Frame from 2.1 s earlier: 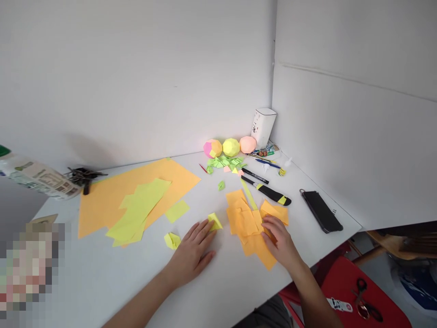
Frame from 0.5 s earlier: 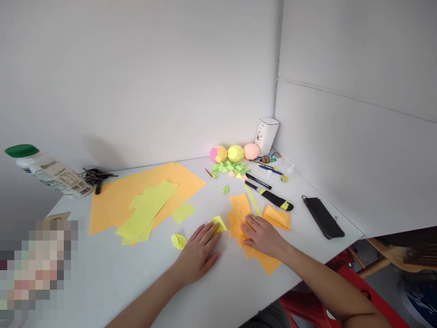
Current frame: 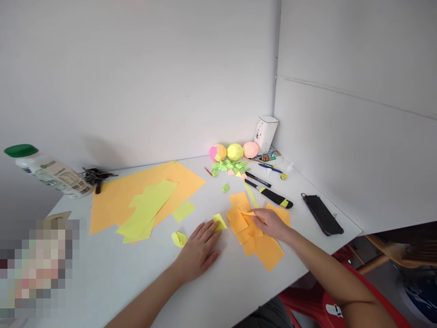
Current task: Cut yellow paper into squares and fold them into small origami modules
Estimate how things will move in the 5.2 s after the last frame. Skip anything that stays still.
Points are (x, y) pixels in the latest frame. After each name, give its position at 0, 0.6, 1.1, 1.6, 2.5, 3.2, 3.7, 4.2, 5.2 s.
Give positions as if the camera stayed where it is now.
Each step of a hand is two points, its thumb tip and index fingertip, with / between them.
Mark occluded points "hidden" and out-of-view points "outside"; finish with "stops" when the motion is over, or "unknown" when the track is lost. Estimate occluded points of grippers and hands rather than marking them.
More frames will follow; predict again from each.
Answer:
creased yellow paper square: (219, 222) (218, 220) (218, 221) (216, 221) (215, 222) (199, 215) (195, 217) stops
small orange paper piece: (236, 220) (236, 217) (236, 220) (229, 218) (241, 201) (264, 209) (246, 231) hidden hidden
right hand: (255, 219)/(250, 221) (253, 219)/(241, 219) (251, 209)/(243, 204) (238, 229)/(233, 220) (248, 206)/(244, 207) (261, 210)/(258, 210) (301, 207)/(301, 204) unknown

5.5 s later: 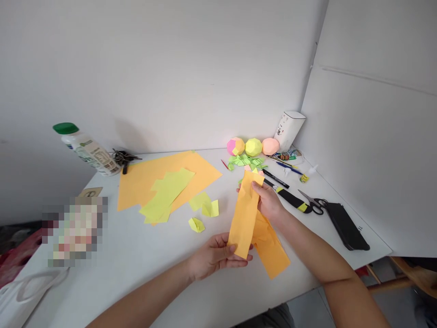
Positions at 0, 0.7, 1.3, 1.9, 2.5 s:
long orange paper strip: (245, 214) (259, 211) (261, 231) (267, 237) (246, 249)
left hand: (238, 247)/(247, 242) (239, 257)/(248, 254) (245, 280)/(255, 246) (244, 274)/(251, 248) (241, 257)/(241, 249)
right hand: (253, 182)/(244, 184) (252, 187)/(250, 191) (258, 227)/(259, 215) (255, 223)/(258, 216) (254, 212)/(252, 209)

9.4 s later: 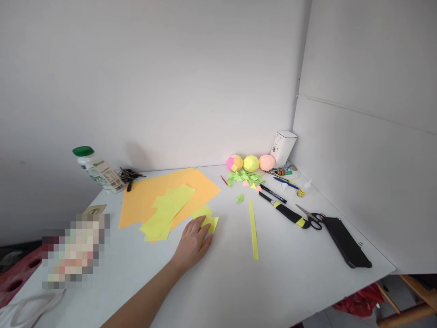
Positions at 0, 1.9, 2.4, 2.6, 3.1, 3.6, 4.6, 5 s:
creased yellow paper square: (211, 225) (211, 225) (211, 225) (216, 222) (222, 227) (220, 226) (214, 232) (214, 232)
left hand: (209, 235)/(210, 227) (210, 236)/(212, 226) (211, 237)/(213, 225) (214, 241)/(215, 225) (225, 255)/(225, 231) (218, 250)/(219, 228) (206, 227)/(213, 237) (205, 228)/(216, 232)

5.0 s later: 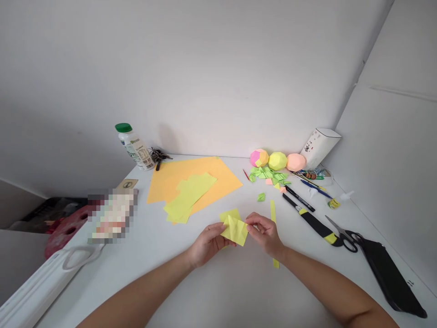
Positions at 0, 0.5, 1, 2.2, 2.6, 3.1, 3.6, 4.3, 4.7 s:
creased yellow paper square: (236, 231) (237, 230) (237, 231) (237, 225) (239, 222) (242, 215) (245, 209) stops
left hand: (227, 225)/(238, 231) (228, 230)/(237, 229) (231, 227)/(237, 223) (233, 233)/(235, 234) (226, 227)/(229, 223) (218, 223)/(226, 221) (221, 224)/(227, 219) stops
right hand: (249, 226)/(246, 226) (249, 226)/(245, 227) (250, 227)/(243, 227) (245, 224)/(249, 232) (246, 220)/(250, 227) (249, 215)/(251, 222) (253, 209)/(254, 215) stops

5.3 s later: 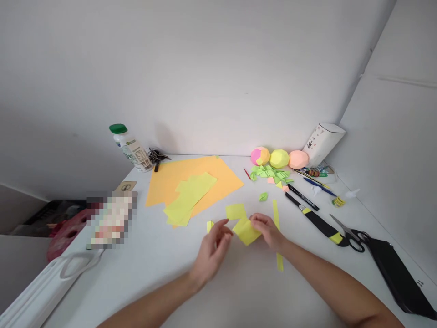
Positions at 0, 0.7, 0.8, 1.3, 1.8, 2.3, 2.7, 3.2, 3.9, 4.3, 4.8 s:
creased yellow paper square: (247, 231) (238, 235) (237, 235) (236, 233) (238, 241) (235, 233) (236, 234) (237, 236) stops
left hand: (227, 235)/(228, 223) (234, 236)/(229, 233) (235, 239)/(233, 230) (235, 239)/(238, 227) (238, 240)/(240, 249) (237, 234)/(235, 232) (236, 234)/(229, 228) (235, 231)/(235, 238) (234, 230)/(236, 239) (236, 232)/(237, 239) (240, 239)/(237, 244)
right hand: (252, 221)/(257, 228) (245, 233)/(251, 240) (244, 235)/(249, 239) (243, 238)/(249, 238) (241, 237)/(244, 242) (248, 233)/(241, 237) (242, 236)/(242, 228) (243, 234)/(240, 229) (241, 233)/(241, 237) stops

